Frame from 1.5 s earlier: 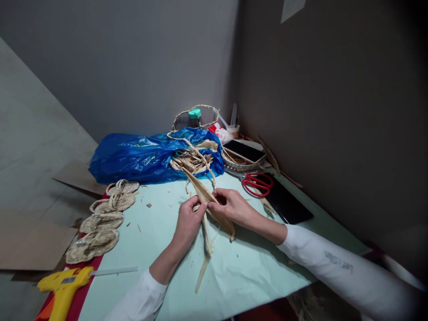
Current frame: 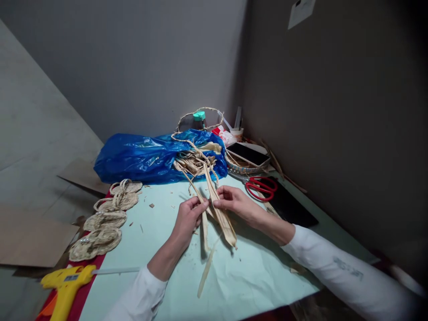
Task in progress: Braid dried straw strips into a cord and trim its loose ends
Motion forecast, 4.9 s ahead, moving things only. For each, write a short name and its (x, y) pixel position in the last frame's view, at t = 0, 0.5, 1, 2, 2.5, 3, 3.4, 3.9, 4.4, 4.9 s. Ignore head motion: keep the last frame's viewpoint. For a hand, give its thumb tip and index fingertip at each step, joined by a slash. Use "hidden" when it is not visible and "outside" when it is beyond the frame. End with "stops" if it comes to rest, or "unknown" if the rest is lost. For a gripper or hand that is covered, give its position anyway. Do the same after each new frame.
bunch of wide dried straw strips: (219, 210) (217, 216) (216, 217) (216, 215) (214, 218) (222, 212) (282, 134) (271, 157) stops
long narrow dried straw strip: hidden hidden hidden hidden (310, 131) (206, 185) (275, 128) (228, 170) (209, 245) (206, 250)
left hand: (210, 203)/(210, 206) (214, 204)/(214, 202) (215, 206)/(214, 201) (211, 207)/(214, 200) (210, 204)/(211, 204) (218, 208)/(219, 208) (213, 203)/(215, 203) (212, 202)/(212, 200) stops
right hand: (211, 204)/(216, 200) (211, 209)/(214, 208) (214, 207)/(216, 210) (211, 207)/(215, 210) (302, 142)/(286, 151) (218, 191)/(222, 198) (274, 147)/(277, 137) (230, 178)/(222, 180) (212, 253)/(204, 249) (210, 262)/(213, 263)

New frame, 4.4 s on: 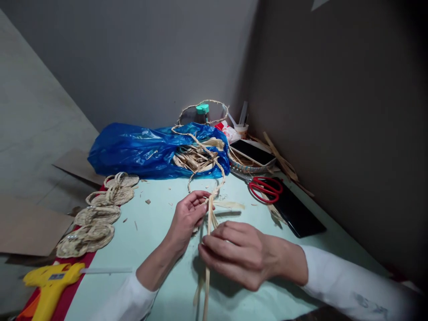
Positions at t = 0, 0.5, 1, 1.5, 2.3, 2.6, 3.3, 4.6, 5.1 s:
braided straw cord: (204, 147) (206, 149) (206, 155) (211, 160) (212, 160) (213, 160) (213, 163) (206, 153) (207, 148)
long narrow dried straw strip: (209, 250) (206, 255) (205, 251) (208, 244) (195, 250) (196, 249) (200, 250) (179, 292) (176, 295)
left hand: (213, 203)/(211, 196) (215, 204)/(214, 199) (217, 206)/(214, 191) (219, 207)/(214, 200) (216, 209)/(216, 217) (216, 206)/(217, 212) (221, 212)/(222, 221) (211, 210)/(217, 214) (211, 207)/(212, 215)
right hand: (213, 260)/(203, 255) (209, 268)/(212, 268) (220, 199)/(221, 201) (219, 202)/(227, 207) (221, 204)/(224, 207) (224, 204)/(222, 201) (224, 205)/(223, 207) (214, 205)/(220, 211) (216, 194)/(217, 203)

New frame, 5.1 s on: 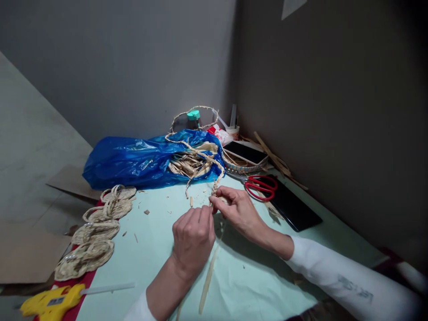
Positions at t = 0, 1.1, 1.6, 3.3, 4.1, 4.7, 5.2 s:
braided straw cord: (200, 153) (202, 153) (204, 154) (191, 146) (201, 154) stops
long narrow dried straw strip: (181, 306) (206, 311) (265, 268) (232, 201) (269, 245) (269, 246) (231, 217)
left hand: (209, 211)/(211, 219) (219, 228)/(222, 217) (217, 202)/(217, 200) (204, 190)/(199, 196) (214, 197)/(214, 197) (215, 200)/(214, 199) (215, 202)/(214, 201)

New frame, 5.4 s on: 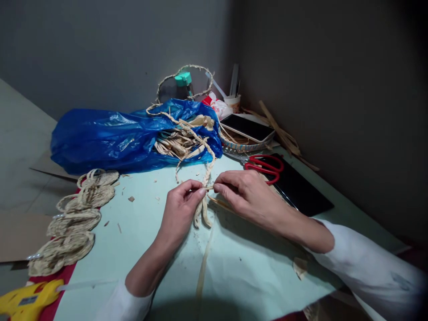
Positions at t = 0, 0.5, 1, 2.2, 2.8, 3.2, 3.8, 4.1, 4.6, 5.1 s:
long narrow dried straw strip: (226, 207) (214, 189) (259, 209) (220, 188) (213, 194) (216, 191) (216, 189) (258, 219) (256, 218) (259, 224)
left hand: (208, 189)/(207, 191) (208, 190)/(207, 185) (212, 194)/(211, 184) (206, 185)/(207, 179) (210, 189)/(207, 185) (205, 184)/(201, 183) (208, 186)/(208, 185) (209, 186)/(207, 182) (207, 186)/(204, 182) (208, 187)/(204, 186)
right hand: (216, 188)/(217, 194) (217, 186)/(224, 200) (217, 180)/(231, 192) (214, 189)/(224, 198) (210, 198)/(216, 206) (211, 194)/(218, 199) (209, 193)/(220, 202) (209, 194)/(224, 205) (211, 189)/(212, 195) (207, 191)/(222, 203)

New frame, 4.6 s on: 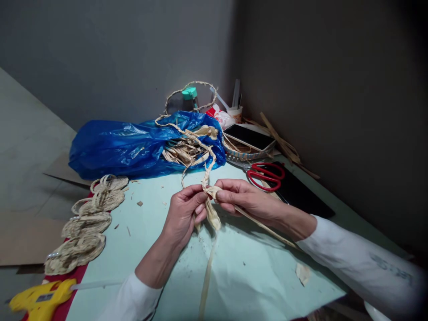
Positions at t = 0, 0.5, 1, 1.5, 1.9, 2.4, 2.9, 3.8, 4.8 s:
long narrow dried straw strip: (257, 222) (261, 228) (214, 194) (212, 216) (210, 239) (202, 263) (200, 262) (186, 303) (184, 268)
left hand: (212, 192)/(210, 188) (213, 193)/(209, 192) (212, 191)/(206, 194) (217, 194)/(213, 193) (218, 192)/(214, 193) (217, 193)/(217, 197) (213, 190)/(207, 185) (213, 202)/(217, 206) (222, 192)/(218, 189)
right hand: (216, 194)/(217, 200) (212, 197)/(226, 208) (217, 198)/(221, 203) (217, 218)/(214, 217) (217, 185)/(225, 200) (212, 182)/(213, 190) (207, 197)/(217, 211) (217, 193)/(220, 208) (215, 197)/(209, 200)

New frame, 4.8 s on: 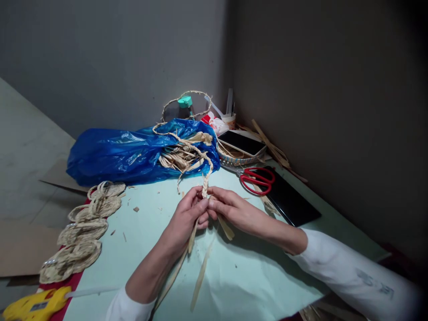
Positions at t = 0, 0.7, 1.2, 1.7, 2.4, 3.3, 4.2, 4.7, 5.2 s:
braided straw cord: (191, 145) (191, 147) (190, 145) (177, 140) (185, 133) (184, 134) (180, 136) (187, 140) (187, 140)
long narrow dried straw strip: (177, 271) (174, 272) (170, 285) (174, 252) (176, 245) (176, 246) (173, 262) (172, 267) (172, 269)
thin dried straw strip: hidden hidden hidden hidden (257, 124) (254, 116) (226, 194) (216, 190) (211, 173)
left hand: (213, 197)/(211, 193) (211, 201)/(210, 204) (210, 201)/(212, 206) (190, 190)/(189, 194) (192, 188)/(192, 187) (195, 190)/(195, 191) (188, 186)/(189, 186) (193, 188)/(193, 186) (193, 190)/(191, 192)
right hand: (207, 202)/(202, 204) (211, 208)/(202, 183) (198, 170)/(203, 173) (175, 163)/(172, 162) (257, 136)/(258, 136) (255, 134)/(258, 128) (202, 174)/(198, 186) (198, 195)/(204, 198) (209, 175)/(213, 190)

